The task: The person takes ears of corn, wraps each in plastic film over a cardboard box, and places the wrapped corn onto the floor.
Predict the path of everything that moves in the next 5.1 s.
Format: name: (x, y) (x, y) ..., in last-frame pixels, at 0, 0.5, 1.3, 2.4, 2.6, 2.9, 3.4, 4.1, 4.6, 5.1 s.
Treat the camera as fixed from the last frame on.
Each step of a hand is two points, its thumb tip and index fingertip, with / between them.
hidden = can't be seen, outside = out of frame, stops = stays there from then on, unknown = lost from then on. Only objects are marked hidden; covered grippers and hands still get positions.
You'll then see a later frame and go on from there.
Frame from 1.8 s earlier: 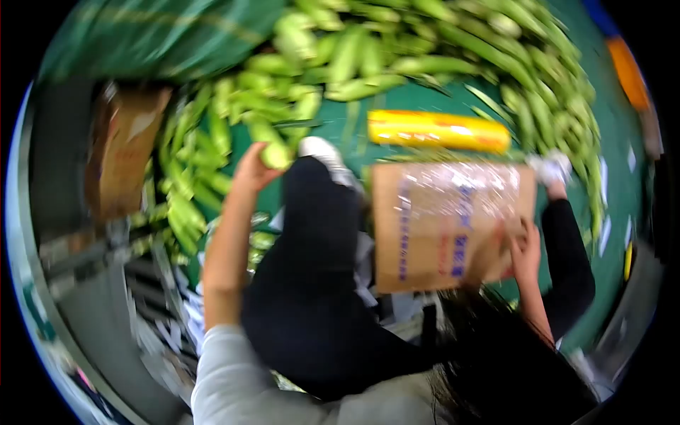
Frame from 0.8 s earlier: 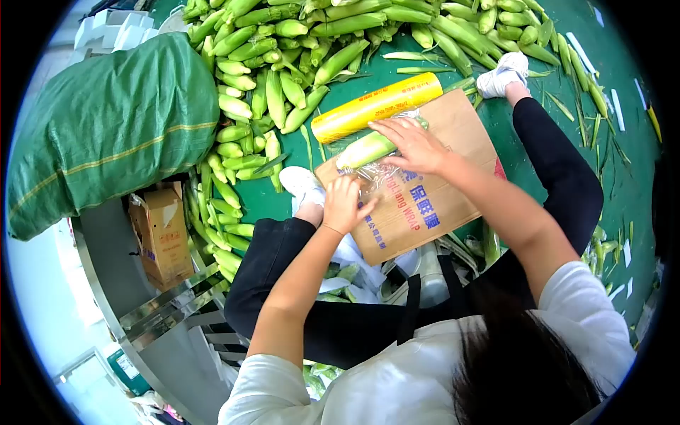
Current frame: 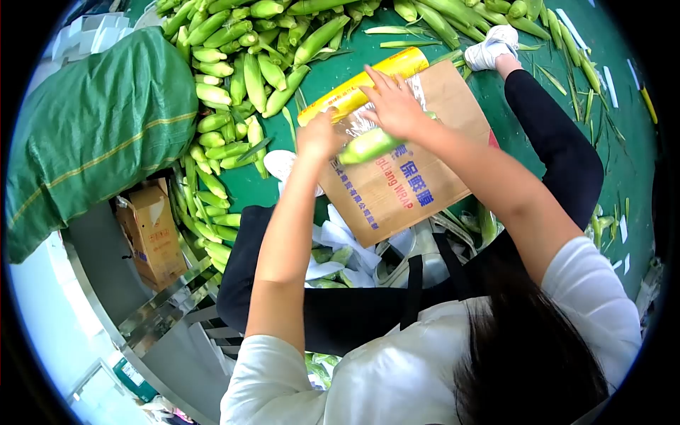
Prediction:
ear of corn: (377, 142) (389, 141) (460, 212) (249, 363) (296, 339) hidden hidden hidden hidden hidden
ear of corn: hidden hidden hidden (230, 222) (230, 222) (230, 222) (239, 225) (348, 113) (392, 131) (392, 164)
left hand: (344, 129)/(332, 115) (381, 106)/(379, 89) (408, 240)/(410, 206) (280, 384)/(276, 375) (294, 356)/(293, 352) (222, 246)/(221, 249) (244, 219)/(246, 221) (337, 146)/(320, 112) (388, 162)/(379, 139) (359, 185)/(354, 183)
right hand: (365, 111)/(364, 89) (388, 167)/(369, 139) (451, 203)/(443, 224) (436, 227)/(442, 233) (441, 224)/(446, 220) (438, 226)/(440, 215) (424, 209)/(422, 203) (445, 124)/(453, 122) (391, 132)/(387, 121) (415, 162)/(383, 152)

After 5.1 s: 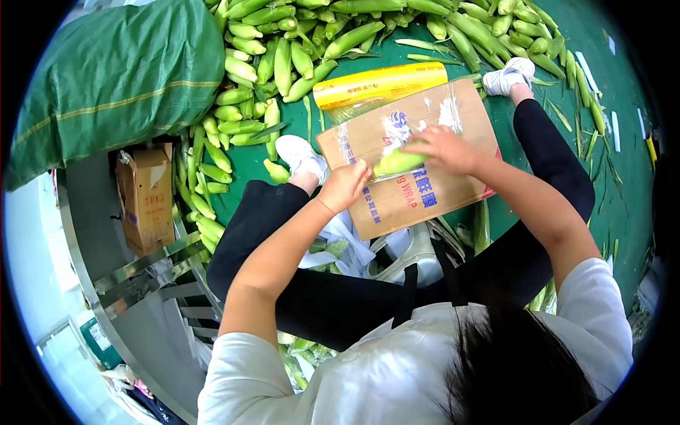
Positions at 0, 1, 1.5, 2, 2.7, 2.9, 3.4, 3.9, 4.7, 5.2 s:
ear of corn: (407, 159) (418, 169) (456, 207) (255, 223) hidden hidden hidden hidden hidden hidden
ear of corn: (277, 172) (277, 172) (277, 172) (277, 172) (277, 172) (268, 172) (399, 96) (423, 120) (386, 126) (410, 165)
left hand: (373, 174)/(368, 171) (426, 127)/(427, 105) (415, 220)/(415, 187) (247, 258)/(238, 227) (269, 197)/(268, 204) (280, 172)/(275, 179) (383, 124)/(374, 94) (408, 145)/(400, 115) (375, 173)/(368, 157) (368, 168)/(367, 161)
right hand: (427, 162)/(401, 146) (423, 196)/(403, 174) (451, 210)/(443, 212) (295, 203)/(259, 191) (435, 172)/(429, 162) (454, 156)/(453, 142) (457, 130)/(464, 132) (456, 130)/(463, 129) (413, 141)/(401, 109) (435, 171)/(416, 148)

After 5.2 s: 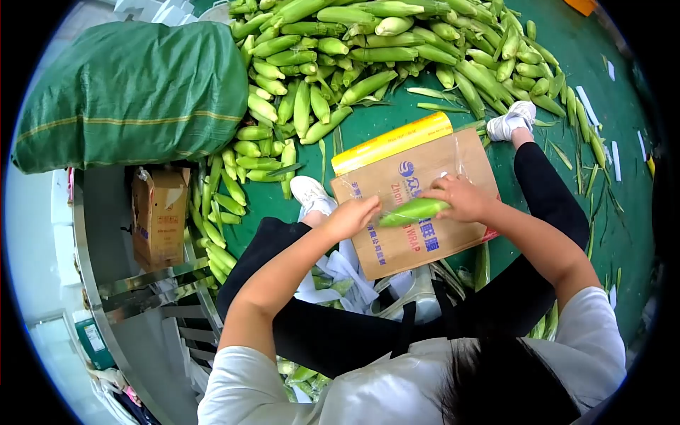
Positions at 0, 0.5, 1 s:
ear of corn: (414, 211) (392, 165) (415, 231)
left hand: (376, 212)/(376, 206) (336, 118)/(332, 103) (429, 183)/(434, 164)
right hand: (437, 217)/(421, 196) (392, 180)/(388, 156) (424, 252)/(408, 235)

